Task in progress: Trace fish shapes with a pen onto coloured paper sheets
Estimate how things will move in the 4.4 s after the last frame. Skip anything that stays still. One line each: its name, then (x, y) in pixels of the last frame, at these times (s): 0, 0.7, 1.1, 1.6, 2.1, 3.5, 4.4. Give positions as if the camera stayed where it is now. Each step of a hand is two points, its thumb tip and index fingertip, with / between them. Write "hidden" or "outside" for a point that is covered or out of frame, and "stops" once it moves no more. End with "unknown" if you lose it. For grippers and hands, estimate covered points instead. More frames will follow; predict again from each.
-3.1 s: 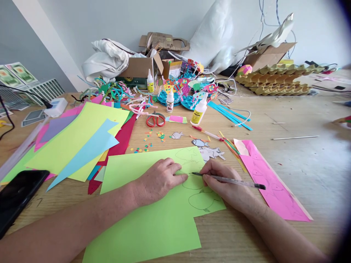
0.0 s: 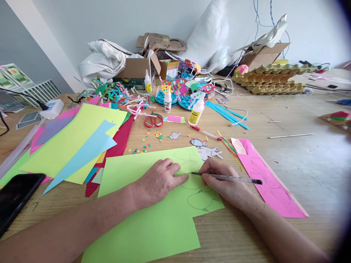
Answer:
clear ballpoint pen with black ends: (227, 178) (227, 178) (227, 177) (229, 177) (228, 176) (220, 176) (215, 175)
right hand: (205, 177)/(204, 177) (207, 177)/(205, 178) (207, 177)/(205, 177) (208, 177)/(206, 177) (208, 176)/(206, 177) (200, 169)/(198, 170) (196, 170)/(191, 170)

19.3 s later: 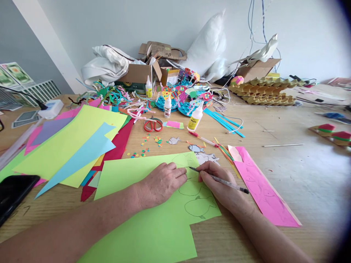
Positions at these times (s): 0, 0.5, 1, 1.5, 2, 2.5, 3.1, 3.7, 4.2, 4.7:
clear ballpoint pen with black ends: (219, 179) (220, 179) (225, 178) (228, 172) (230, 169) (232, 168) (273, 244) (237, 235) (234, 234) (233, 233)
left hand: (179, 181)/(184, 180) (179, 181)/(184, 180) (178, 181)/(184, 180) (171, 166)/(180, 169) (145, 201)/(159, 204) outside (167, 208)/(180, 217) (171, 206)/(182, 217) (174, 210)/(184, 218) (176, 211)/(184, 217)
right hand: (202, 173)/(198, 174) (203, 172)/(198, 173) (206, 170)/(202, 169) (210, 161)/(207, 160) (213, 159)/(210, 160) (216, 160)/(213, 157) (231, 218)/(224, 216) (209, 215)/(205, 215) (207, 215)/(204, 217) (206, 215)/(202, 215)

